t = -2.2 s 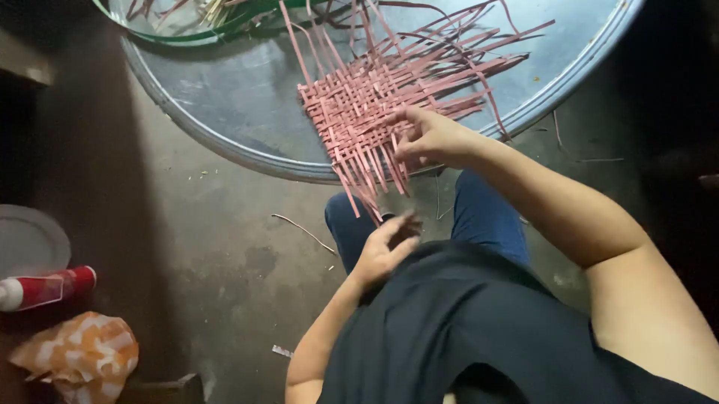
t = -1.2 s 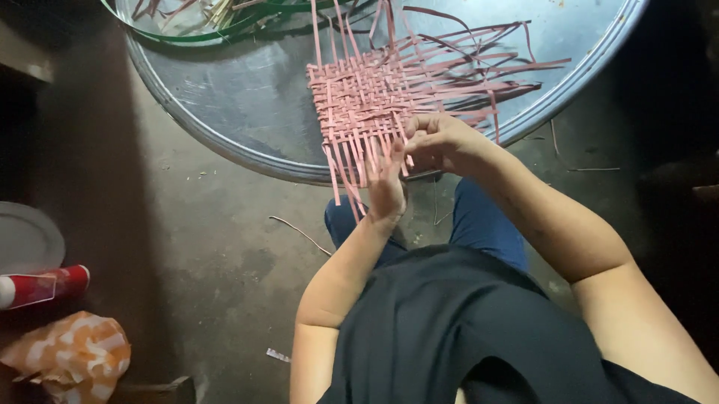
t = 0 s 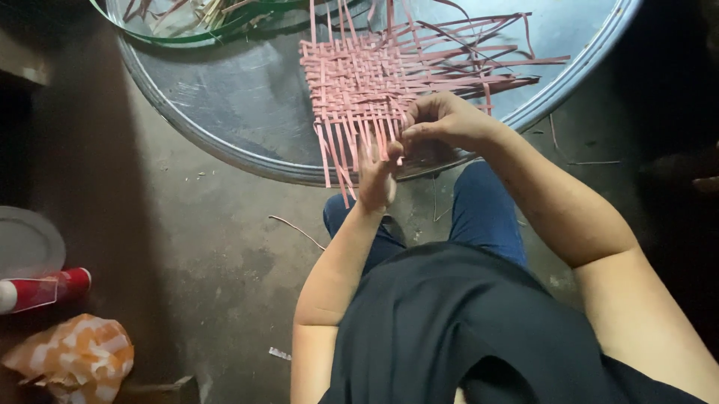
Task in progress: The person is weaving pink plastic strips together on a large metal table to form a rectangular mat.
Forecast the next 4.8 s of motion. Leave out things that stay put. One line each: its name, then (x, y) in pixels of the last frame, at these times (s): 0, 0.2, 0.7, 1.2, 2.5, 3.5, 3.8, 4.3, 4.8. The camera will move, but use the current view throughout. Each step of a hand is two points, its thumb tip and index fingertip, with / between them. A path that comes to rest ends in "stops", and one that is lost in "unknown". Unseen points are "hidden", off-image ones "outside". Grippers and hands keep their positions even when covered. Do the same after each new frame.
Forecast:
left hand: (384, 152)/(387, 132) (402, 118)/(379, 105) (395, 131)/(383, 152) (389, 137)/(388, 119) (374, 150)/(381, 120) (382, 150)/(386, 125) (388, 148)/(389, 126) (388, 145)/(389, 129) (396, 143)/(392, 124)
right hand: (401, 137)/(406, 132) (401, 135)/(405, 131) (403, 116)/(409, 113) (391, 103)/(394, 108) (393, 92)/(387, 94) (390, 92)/(392, 96) (384, 97)/(391, 101) (387, 101)/(397, 104) (392, 110)/(401, 107)

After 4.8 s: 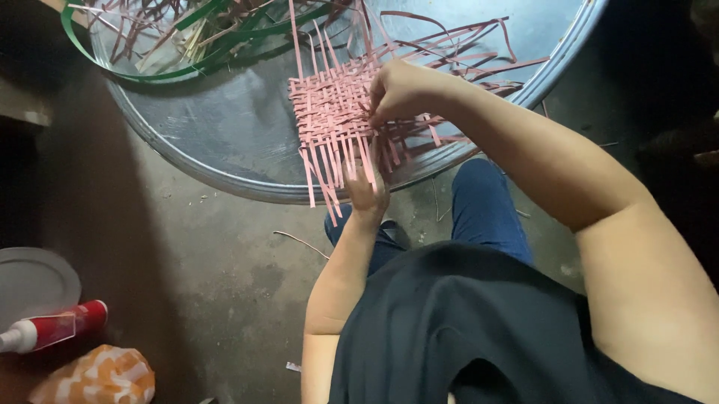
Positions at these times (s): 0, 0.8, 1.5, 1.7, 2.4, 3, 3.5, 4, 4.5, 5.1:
pink woven plastic strip mat: (342, 104) (338, 106) (333, 101) (332, 101) (339, 108) (336, 105) (338, 106) (350, 124) stops
left hand: (380, 154)/(372, 136) (383, 155)/(373, 136) (377, 155)/(370, 133) (353, 158)/(359, 137) (351, 127)/(391, 127) (353, 123)/(389, 130) (369, 130)/(393, 129) (418, 256)/(426, 225) (338, 77)/(345, 72) (336, 67)/(331, 53)
right hand: (370, 124)/(378, 119) (356, 104)/(372, 112) (370, 139)/(370, 127) (376, 148)/(370, 135) (375, 149)/(371, 153) (383, 172)/(377, 177) (391, 172)/(386, 175) (406, 157)/(400, 122) (404, 163)/(401, 129) (378, 59)/(375, 58)

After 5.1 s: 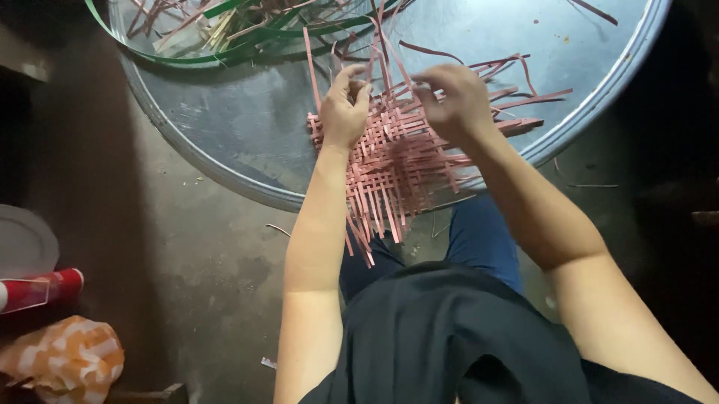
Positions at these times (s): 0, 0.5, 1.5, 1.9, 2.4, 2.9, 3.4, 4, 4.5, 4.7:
left hand: (368, 86)/(366, 71) (363, 83)/(366, 75) (352, 84)/(356, 62) (368, 94)/(377, 80) (378, 97)/(382, 83) (384, 85)/(376, 101) (395, 87)/(386, 105) (387, 94)/(380, 92) (391, 124)/(397, 116) (393, 124)/(402, 116)
right hand: (415, 88)/(411, 85) (398, 72)/(383, 72) (401, 84)/(385, 83) (387, 80)/(382, 78) (383, 79)/(379, 76) (385, 70)/(383, 67) (381, 74)/(376, 67) (405, 181)/(416, 143) (395, 178)/(411, 131) (395, 168)/(414, 135)

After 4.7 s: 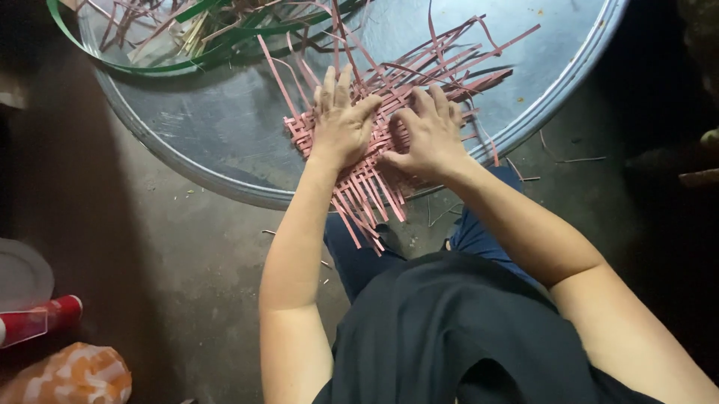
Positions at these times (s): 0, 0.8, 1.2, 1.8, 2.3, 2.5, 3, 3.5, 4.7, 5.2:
left hand: (372, 115)/(380, 106) (372, 114)/(374, 107) (381, 112)/(372, 104) (386, 116)/(370, 105) (371, 115)/(367, 97) (362, 118)/(351, 86) (366, 109)/(350, 79) (361, 109)/(350, 83) (352, 109)/(358, 81) (356, 108)/(360, 85)
right hand: (378, 157)/(393, 123) (378, 160)/(383, 128) (404, 178)/(412, 153) (401, 165)/(399, 156) (375, 95)/(374, 97) (358, 65)/(353, 66) (340, 59)/(343, 52) (343, 50)/(348, 52) (373, 110)/(359, 110) (381, 148)/(370, 110)

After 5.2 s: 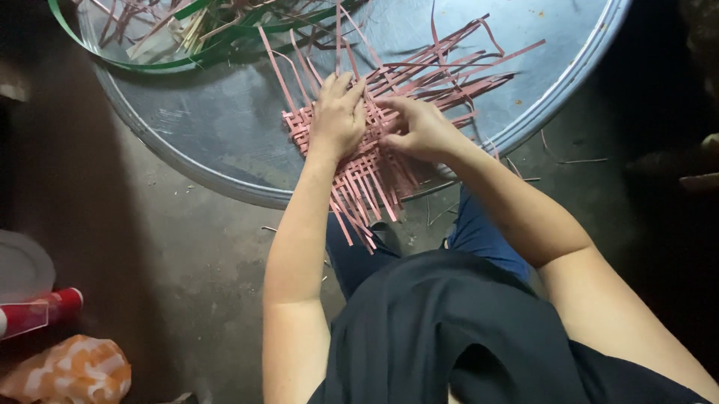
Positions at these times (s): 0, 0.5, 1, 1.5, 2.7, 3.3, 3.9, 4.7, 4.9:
pink woven plastic strip mat: (354, 132) (365, 148) (368, 147) stops
left hand: (360, 101)/(364, 78) (374, 119)/(380, 97) (375, 125)/(378, 96) (378, 122)/(377, 94) (379, 119)/(381, 105) (380, 119)/(380, 101) (378, 120)/(379, 102) (379, 121)/(382, 109) (380, 121)/(382, 111)
right hand: (385, 141)/(374, 103) (411, 124)/(419, 124) (381, 85)/(387, 85) (375, 84)/(382, 81) (376, 87)/(388, 86) (383, 92)/(384, 90) (383, 81)/(384, 79) (380, 87)/(377, 87) (382, 83)/(386, 84)

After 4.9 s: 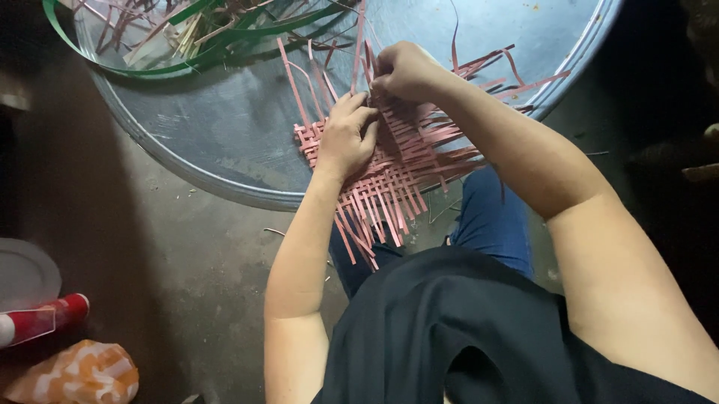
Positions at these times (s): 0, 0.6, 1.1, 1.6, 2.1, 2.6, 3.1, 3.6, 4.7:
left hand: (375, 123)/(377, 113) (377, 123)/(378, 113) (376, 123)/(377, 114) (376, 124)/(376, 114) (377, 124)/(376, 115) (376, 122)/(372, 105) (387, 114)/(387, 102) (383, 117)/(382, 111) (376, 119)/(383, 107)
right hand: (376, 85)/(380, 86) (376, 77)/(378, 79) (377, 92)/(377, 84) (384, 89)/(379, 86) (384, 96)/(381, 89) (382, 93)/(379, 90) (389, 82)/(391, 77) (383, 88)/(385, 82) (391, 86)/(397, 93)

